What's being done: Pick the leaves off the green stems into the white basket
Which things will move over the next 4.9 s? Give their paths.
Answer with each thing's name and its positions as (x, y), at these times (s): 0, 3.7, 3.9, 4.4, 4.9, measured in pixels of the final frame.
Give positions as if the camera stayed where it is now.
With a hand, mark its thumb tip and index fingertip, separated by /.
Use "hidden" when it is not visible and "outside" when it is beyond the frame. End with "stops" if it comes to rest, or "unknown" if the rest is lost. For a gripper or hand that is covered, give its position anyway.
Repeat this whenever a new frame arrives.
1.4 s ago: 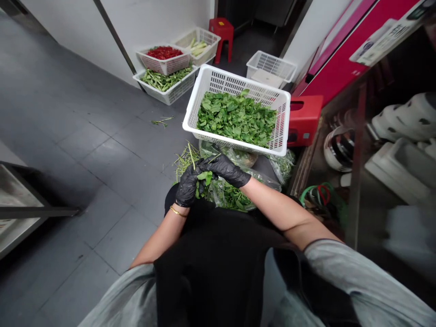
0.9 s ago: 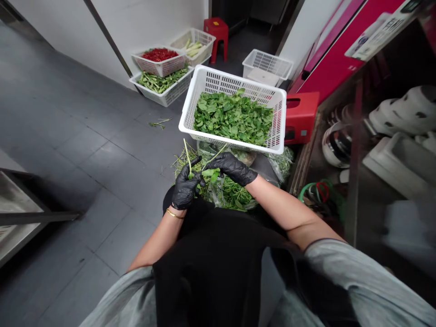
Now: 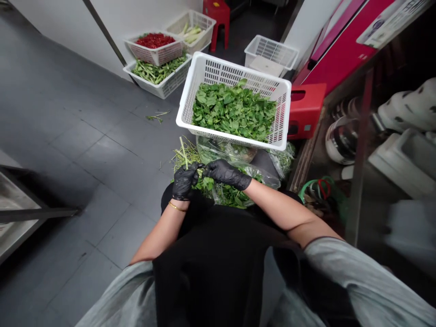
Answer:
leafy green stem: hidden (251, 191) (240, 184) (228, 182) (234, 189)
left hand: (201, 164)/(197, 170) (210, 158)/(214, 158) (227, 173)/(226, 172) (227, 190)/(231, 185) (228, 199)/(224, 189)
right hand: (198, 176)/(208, 178) (243, 180)/(243, 182) (238, 170)/(236, 172) (267, 165)/(260, 163) (267, 174)/(267, 174)

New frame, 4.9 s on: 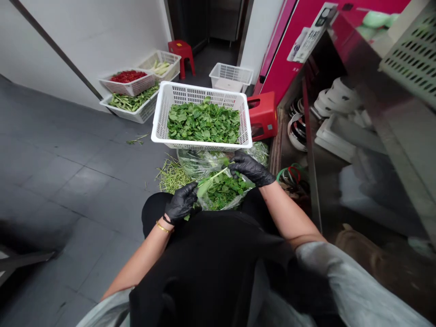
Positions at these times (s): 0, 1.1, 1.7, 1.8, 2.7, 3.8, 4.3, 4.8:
leafy green stem: (205, 185) (207, 190) (203, 188) (200, 186) (184, 178) (189, 182) (202, 175) (183, 165)
left hand: (201, 194)/(198, 188) (208, 197)/(205, 186) (202, 189)/(199, 188) (192, 187)/(191, 187) (189, 185)/(190, 187) (184, 189)/(182, 188) (205, 184)/(203, 179) (179, 160)/(179, 161)

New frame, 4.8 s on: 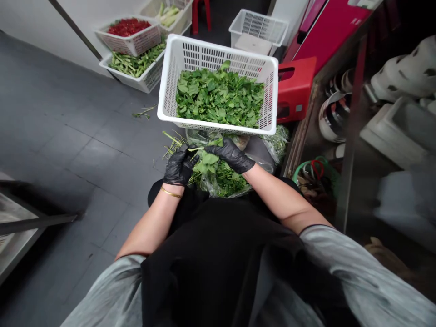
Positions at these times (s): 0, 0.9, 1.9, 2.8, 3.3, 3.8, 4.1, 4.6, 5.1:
bunch of leafy green stems: hidden hidden hidden (222, 172) (210, 177) (198, 169) (201, 172) (206, 173) (184, 166)
left hand: (189, 146)/(188, 146) (178, 142)/(182, 140) (185, 147)/(189, 148) (225, 176)/(224, 174) (213, 178)/(210, 176) (197, 171)/(195, 171) (204, 172)/(197, 177) (211, 179)/(207, 168) (191, 167)/(190, 168)

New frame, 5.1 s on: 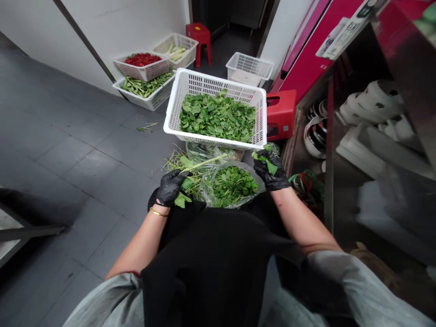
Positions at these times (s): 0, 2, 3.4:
bunch of leafy green stems: (187, 172) (201, 181) (190, 178)
right hand: (258, 155)/(251, 160) (207, 194)/(211, 192) (216, 174)/(215, 177)

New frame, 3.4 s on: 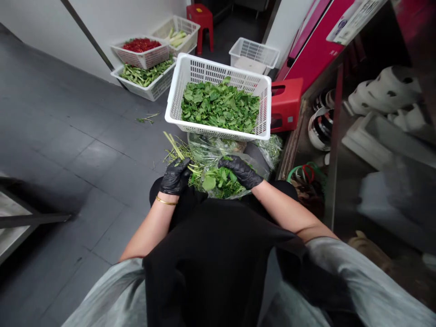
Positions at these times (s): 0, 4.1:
left hand: (194, 160)/(189, 164) (223, 177)/(222, 174)

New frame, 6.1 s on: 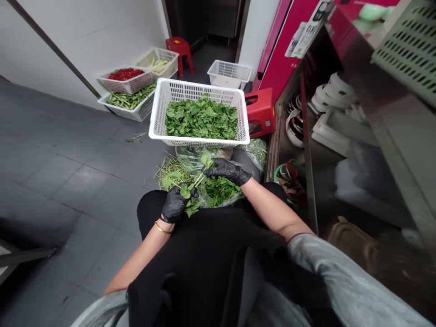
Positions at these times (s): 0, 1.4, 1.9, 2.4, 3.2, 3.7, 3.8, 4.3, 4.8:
bunch of leafy green stems: (195, 183) (189, 174) (187, 184) (186, 193) (185, 191) stops
right hand: (203, 173)/(206, 171) (195, 162)/(195, 167) (200, 154)/(199, 159) (196, 186)/(200, 185) (187, 196)/(190, 194) (184, 184)/(188, 187) (187, 184)/(190, 188) (206, 181)/(203, 181) (192, 183)/(189, 180)

